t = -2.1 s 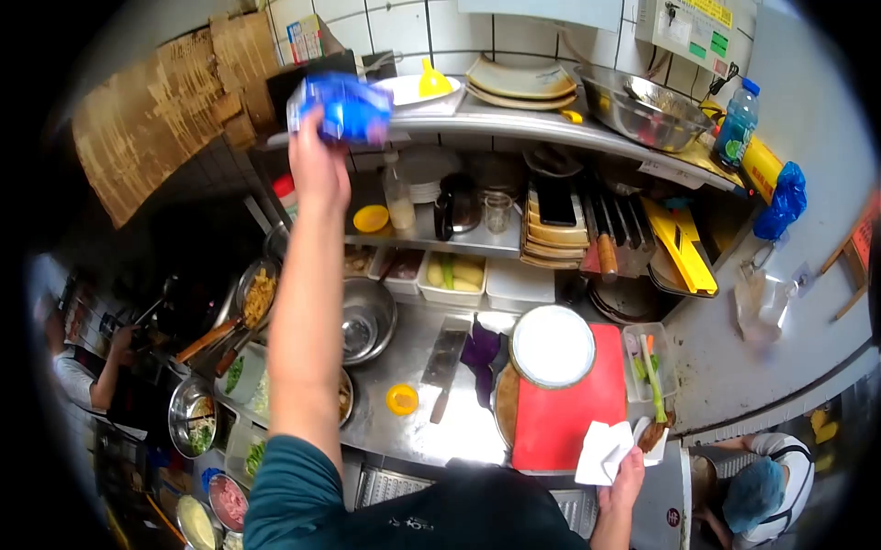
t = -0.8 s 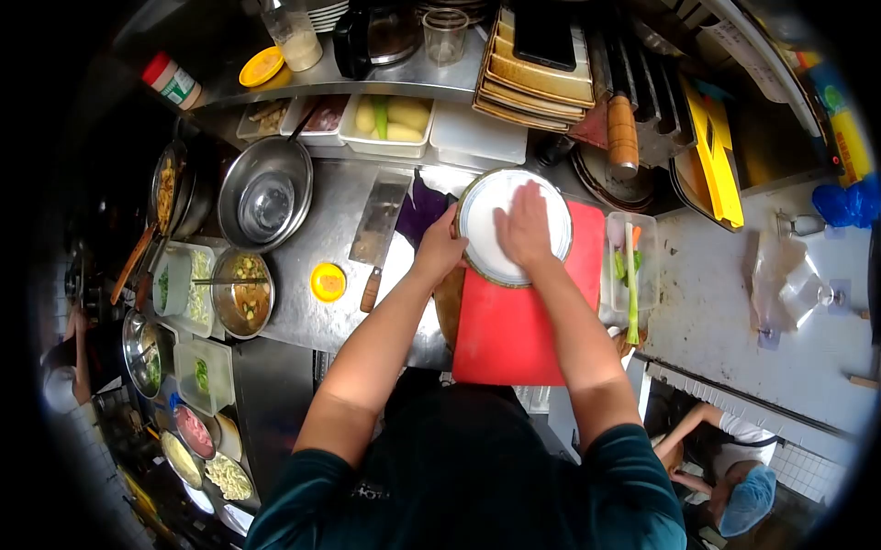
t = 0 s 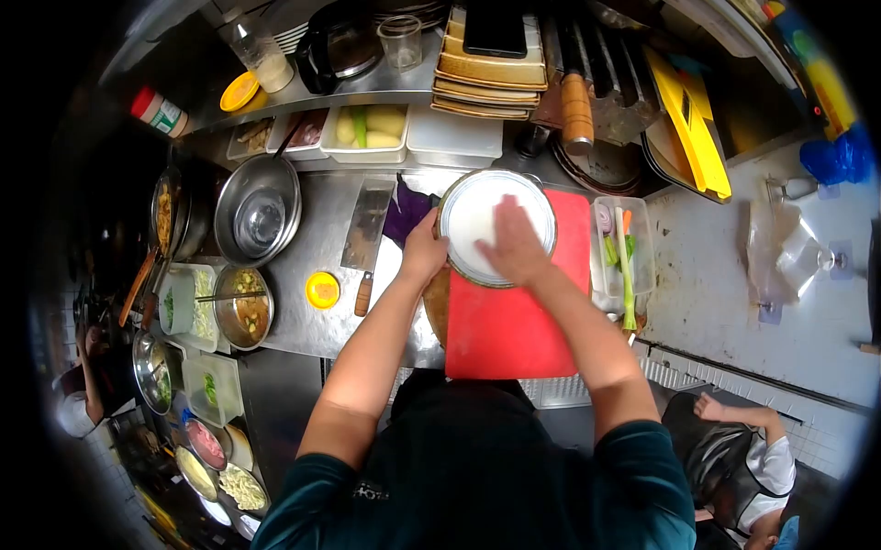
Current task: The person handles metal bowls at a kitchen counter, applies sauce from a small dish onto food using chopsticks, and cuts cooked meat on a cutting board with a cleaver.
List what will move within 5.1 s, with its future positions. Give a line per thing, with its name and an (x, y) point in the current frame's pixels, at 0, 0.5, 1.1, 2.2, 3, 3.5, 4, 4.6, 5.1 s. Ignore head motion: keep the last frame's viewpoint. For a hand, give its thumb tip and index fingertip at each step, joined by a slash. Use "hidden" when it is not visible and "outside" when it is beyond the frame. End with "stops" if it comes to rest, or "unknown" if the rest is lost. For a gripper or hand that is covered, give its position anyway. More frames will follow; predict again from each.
white paper tissue: (507, 220) (533, 212) (512, 291) (547, 282) (562, 330) (542, 344) (544, 364) (565, 302) (436, 335)
round white plate: (497, 228) (492, 234) (494, 248) (495, 248) (497, 227) stops
small yellow sauce dish: (322, 289) (322, 289) (322, 289) (322, 289) (322, 289) (323, 284) (472, 222) (473, 215) (473, 215)
left hand: (447, 239)/(441, 210) (440, 238)/(429, 222) (444, 233)/(443, 217) (440, 226)/(442, 219) (330, 323)/(296, 296) (336, 300)/(312, 267) (475, 246)/(467, 195) (375, 310)/(359, 289) (364, 308)/(356, 304)
right hand: (483, 246)/(503, 208) (504, 243)/(525, 206) (494, 325)/(506, 292) (529, 322)/(516, 300) (569, 321)/(571, 307) (551, 340)/(551, 324) (553, 372)/(552, 360) (557, 327)/(563, 305) (455, 368)/(445, 341)

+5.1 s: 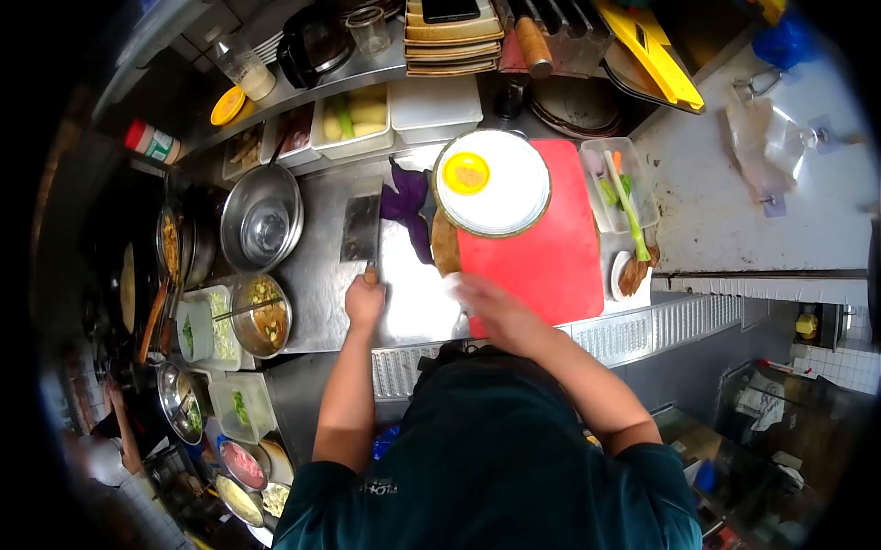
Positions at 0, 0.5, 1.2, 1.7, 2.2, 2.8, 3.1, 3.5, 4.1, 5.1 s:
white paper tissue: (452, 285) (594, 277) (496, 274) (517, 255) (544, 272) (589, 255) (634, 248) (558, 248) (492, 300) (526, 291)
cleaver with wooden handle: (361, 227) (511, 284) (537, 278) (530, 283) (526, 283) (530, 279) (522, 276) (503, 279) (507, 282) (537, 272)
left hand: (379, 288)/(371, 287) (445, 334)/(455, 313) (464, 329)/(489, 310) (463, 329)/(487, 310) (465, 329)/(488, 308) (471, 329)/(489, 306) (446, 322)/(467, 302) (438, 298)/(446, 286) (438, 299)/(445, 288) (482, 322)/(478, 286)
right hand: (477, 314)/(461, 289) (605, 297)/(605, 281) (502, 311)/(501, 284) (528, 283)/(523, 269) (550, 300)/(545, 285) (595, 278)/(591, 267) (631, 268)/(632, 257) (573, 266)/(565, 254) (497, 323)/(490, 313) (537, 307)/(532, 287)

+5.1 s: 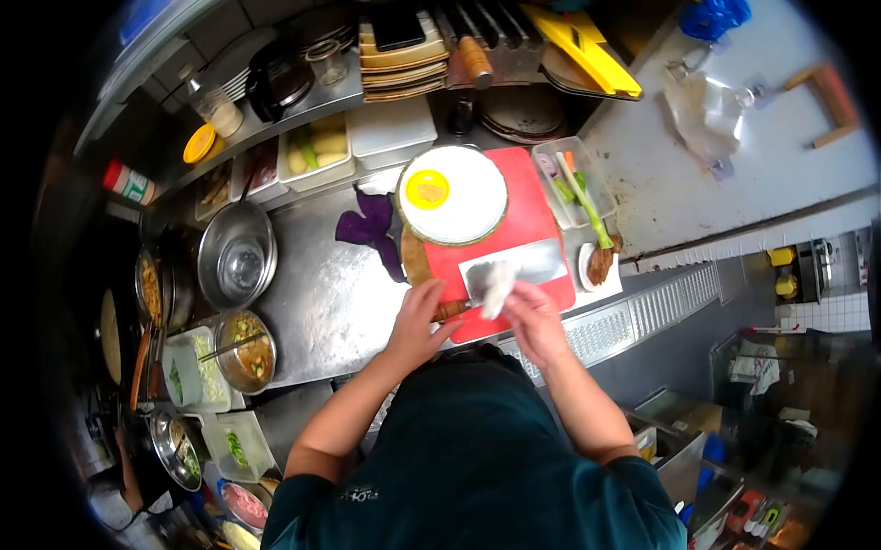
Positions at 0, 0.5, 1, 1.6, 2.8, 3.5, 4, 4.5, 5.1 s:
white paper tissue: (497, 287) (362, 305) (317, 261) (317, 261) (317, 261) (308, 259) (368, 282) (421, 315) hidden
clear plastic tub of vegetables: (573, 181) (573, 181) (573, 181) (572, 183) (572, 145) (538, 113) stops
small square white dish: (597, 267) (597, 267) (597, 267) (597, 267) (597, 267) (589, 267) (585, 265) (582, 265) (579, 271)
left hand: (459, 323)/(451, 288) (371, 317)/(360, 299) (373, 312)/(350, 286) (411, 329)/(389, 310) (407, 340)/(389, 324) (323, 278)/(318, 268) (367, 288)/(368, 279) (418, 328)/(420, 317) (344, 408)/(341, 403)
right hand: (509, 298)/(501, 280) (497, 301)/(489, 292) (602, 258)/(609, 243) (579, 216)/(577, 216) (582, 178)/(580, 178) (595, 242)/(593, 238) (591, 300)/(591, 298) (576, 272)/(573, 269) (564, 239)/(562, 238)

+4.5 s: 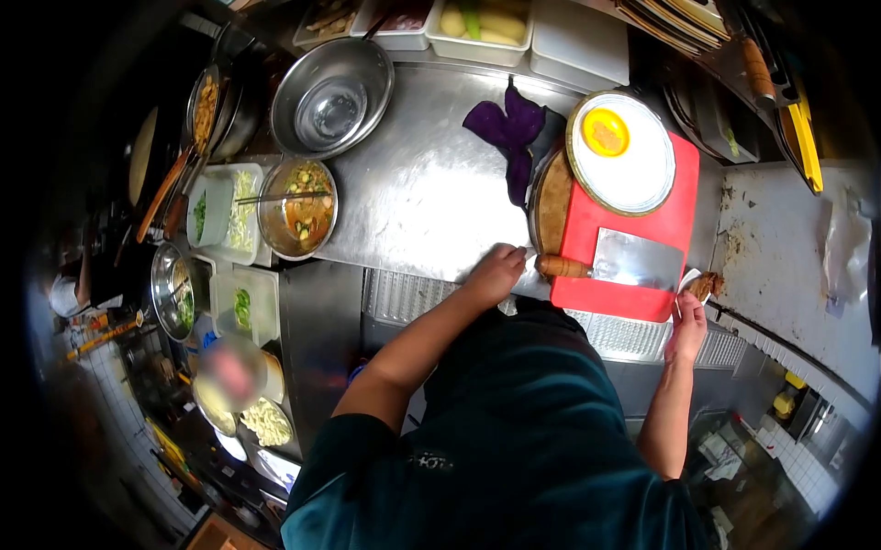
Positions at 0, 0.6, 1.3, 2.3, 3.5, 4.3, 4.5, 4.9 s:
cleaver with wooden handle: (630, 261) (630, 261) (630, 261) (645, 264) (634, 258) (577, 246) (509, 215) (501, 191)
small square white dish: (691, 293) (684, 295) (700, 282) (720, 273) stops
large piece of brown cooked meat: (703, 286) (709, 286) (716, 286) (707, 265) (703, 262) (660, 259) (656, 255) (653, 252)
left hand: (519, 268)/(526, 256) (389, 311)/(387, 304) (366, 343)/(364, 340) (608, 286)/(622, 273) (572, 309)/(584, 283) (500, 310)/(512, 283) (469, 288)/(469, 259) (477, 238)/(469, 210)
right hand: (688, 298)/(685, 294) (695, 262)/(692, 258) (688, 258)/(688, 253) (700, 302)/(703, 297) (740, 267)/(736, 261) (689, 266)/(696, 250) (685, 265)/(693, 251) (683, 267)/(687, 250)

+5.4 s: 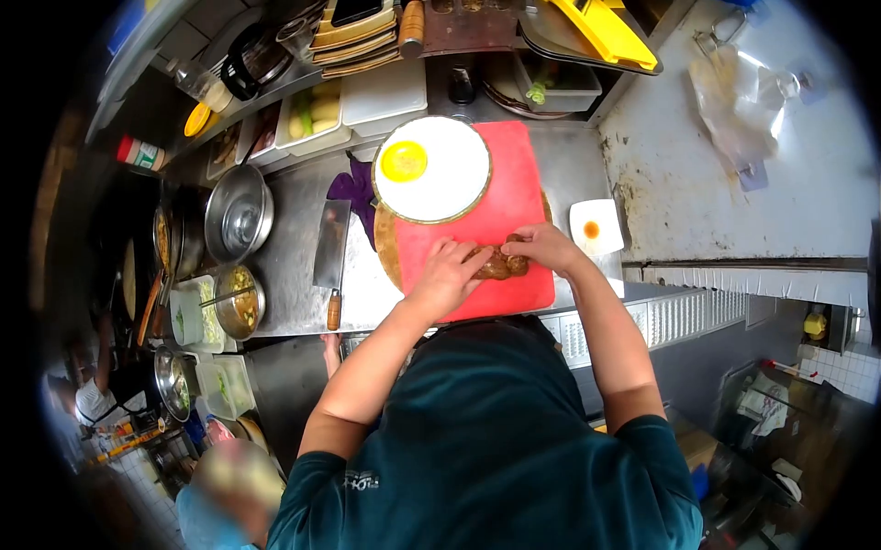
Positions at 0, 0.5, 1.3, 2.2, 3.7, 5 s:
left hand: (479, 280)/(491, 250) (476, 274)/(479, 235) (483, 274)/(494, 243) (487, 286)/(490, 253) (478, 273)/(481, 235) (340, 312)/(321, 286)
right hand: (505, 249)/(504, 249) (511, 229)/(506, 231) (510, 256)/(502, 226) (511, 256)/(498, 225) (513, 262)/(506, 229) (508, 266)/(513, 255)

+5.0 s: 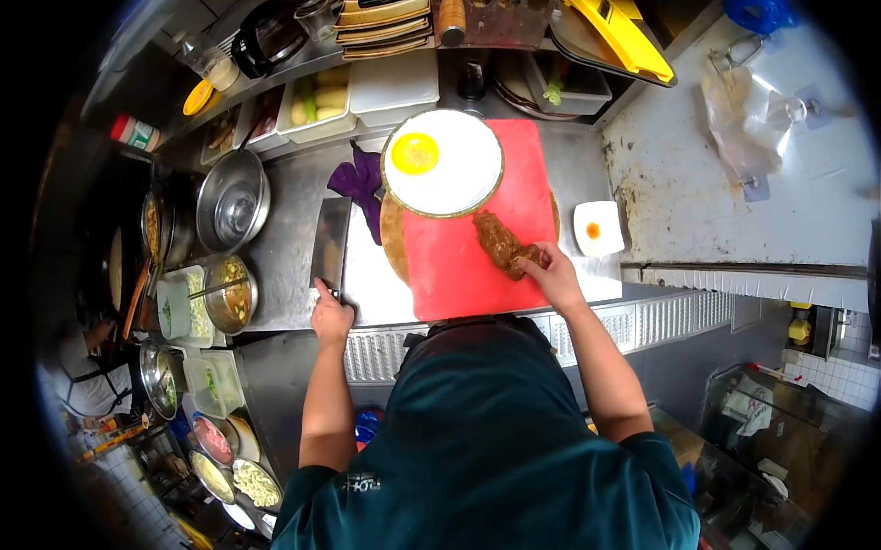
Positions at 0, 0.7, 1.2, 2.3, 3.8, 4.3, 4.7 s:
cleaver with wooden handle: (330, 247) (408, 260) (517, 257) (534, 239) (417, 241) (411, 251) (440, 253)
large piece of brown cooked meat: (505, 246) (504, 245) (496, 254) (495, 250) (482, 245) (480, 243) (600, 231)
left hand: (339, 306)/(320, 279) (391, 343)/(385, 319) (462, 316)/(458, 304) (486, 304)/(484, 300) (402, 330)/(395, 326) (397, 333)/(390, 330) (407, 334)/(402, 329)
right hand: (519, 263)/(524, 252) (516, 268)/(527, 254) (518, 277)/(527, 258) (519, 273)/(526, 255) (538, 200)/(548, 198) (491, 264)/(489, 224) (592, 241)/(603, 229)

